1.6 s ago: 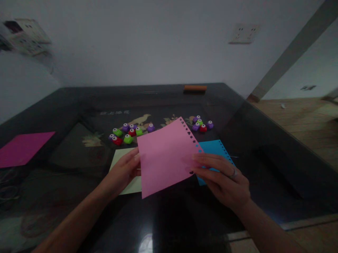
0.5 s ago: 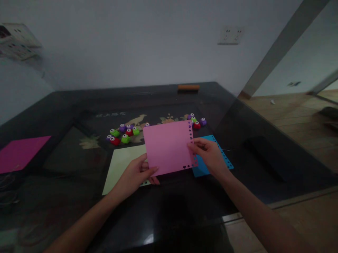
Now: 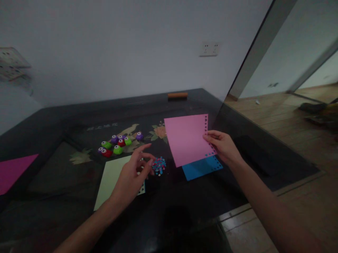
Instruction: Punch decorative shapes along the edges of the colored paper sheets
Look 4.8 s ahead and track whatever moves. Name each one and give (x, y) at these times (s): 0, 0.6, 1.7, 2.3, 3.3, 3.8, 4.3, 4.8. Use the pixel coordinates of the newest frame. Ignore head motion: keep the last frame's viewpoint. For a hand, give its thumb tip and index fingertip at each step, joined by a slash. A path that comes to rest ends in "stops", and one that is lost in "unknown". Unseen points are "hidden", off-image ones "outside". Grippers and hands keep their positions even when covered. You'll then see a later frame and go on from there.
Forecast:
light pink paper sheet: (189, 139) (198, 153) (197, 155) stops
left hand: (153, 160)/(151, 146) (181, 184)/(188, 170) (184, 186)/(189, 171) (184, 186)/(188, 170) (186, 186)/(187, 168) (185, 187)/(190, 169) (116, 159)/(121, 156) (122, 168)/(121, 157)
right hand: (202, 137)/(204, 134) (208, 148)/(209, 144) (208, 150)/(209, 146) (213, 146)/(213, 143) (212, 147)/(211, 145) (213, 145)/(212, 143) (190, 144)/(188, 141) (138, 158)/(137, 149)

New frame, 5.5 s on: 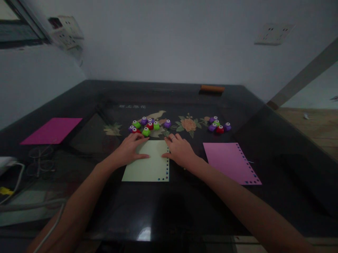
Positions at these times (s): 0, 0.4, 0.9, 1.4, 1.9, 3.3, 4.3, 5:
pale green paper sheet: (148, 160) (148, 160) (148, 160) (150, 157) (161, 137) (162, 135) (98, 110) (98, 108)
left hand: (150, 156)/(149, 139) (149, 156)/(149, 141) (149, 156)/(149, 139) (148, 148)/(147, 134) (149, 142)/(150, 139) (158, 153)/(153, 170) (120, 123)/(120, 124) (120, 123)/(122, 129)
right hand: (163, 155)/(164, 140) (164, 152)/(165, 142) (163, 147)/(169, 149) (164, 146)/(168, 151) (176, 130)/(179, 136) (186, 116)/(187, 128) (159, 129)/(158, 129) (150, 120)/(152, 118)

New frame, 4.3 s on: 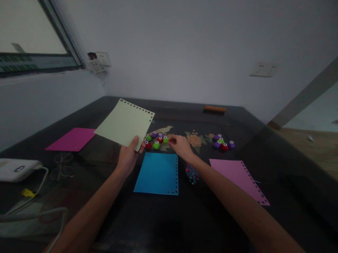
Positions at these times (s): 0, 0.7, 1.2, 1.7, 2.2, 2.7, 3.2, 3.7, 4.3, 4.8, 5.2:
pale green paper sheet: (127, 125) (128, 124) (132, 124) (142, 128) (170, 149) (167, 152) (165, 154) (166, 155) (168, 160) (173, 160) (173, 158)
purple craft punch: (161, 134) (161, 134) (161, 131) (176, 146) (204, 173) stops
left hand: (140, 137)/(139, 137) (141, 136)/(141, 141) (143, 137)/(146, 145) (154, 145)/(155, 153) (181, 170)/(179, 183) (180, 173)/(179, 185) (180, 177)/(177, 190) (181, 177)/(180, 188) (176, 183)/(180, 185) (183, 178)/(182, 187) (183, 179)/(182, 188)
right hand: (169, 143)/(168, 143) (160, 135)/(162, 133) (159, 135)/(161, 131) (168, 129)/(167, 127) (198, 182)/(197, 170) (198, 177)/(194, 169) (197, 177)/(193, 171) (196, 178)/(194, 171) (196, 181)/(194, 174) (196, 181)/(196, 174) (198, 178)/(196, 171)

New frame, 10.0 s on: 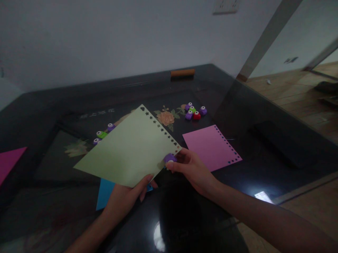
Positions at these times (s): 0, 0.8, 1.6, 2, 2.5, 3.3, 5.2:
pale green paper sheet: (132, 149) (131, 149) (130, 150) (132, 149) (129, 150) (125, 151) (157, 200)
left hand: (151, 173)/(152, 188) (152, 174)/(153, 189) (153, 175)/(153, 189) (151, 174)/(154, 185) (150, 172)/(152, 180) (148, 172)/(151, 184) (144, 184)/(151, 168)
right hand: (166, 165)/(166, 154) (166, 165)/(166, 154) (166, 165)/(166, 153) (166, 164)/(166, 152) (165, 162)/(165, 152) (165, 166)/(165, 152) (166, 176)/(165, 147)

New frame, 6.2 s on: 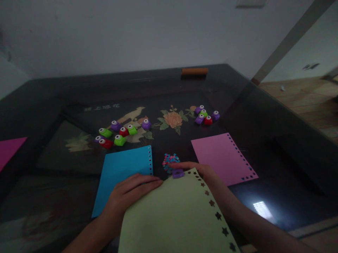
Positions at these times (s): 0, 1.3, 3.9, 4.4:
pale green paper sheet: (172, 215) (175, 218) (163, 193) hidden
purple craft punch: (178, 173) (175, 175) (190, 186) (192, 188)
left hand: (148, 194)/(162, 184) (143, 193)/(156, 182) (154, 221)/(160, 213) unknown
right hand: (177, 184)/(170, 167) (178, 184)/(170, 173) (193, 190)/(189, 185) (193, 191)/(190, 184)

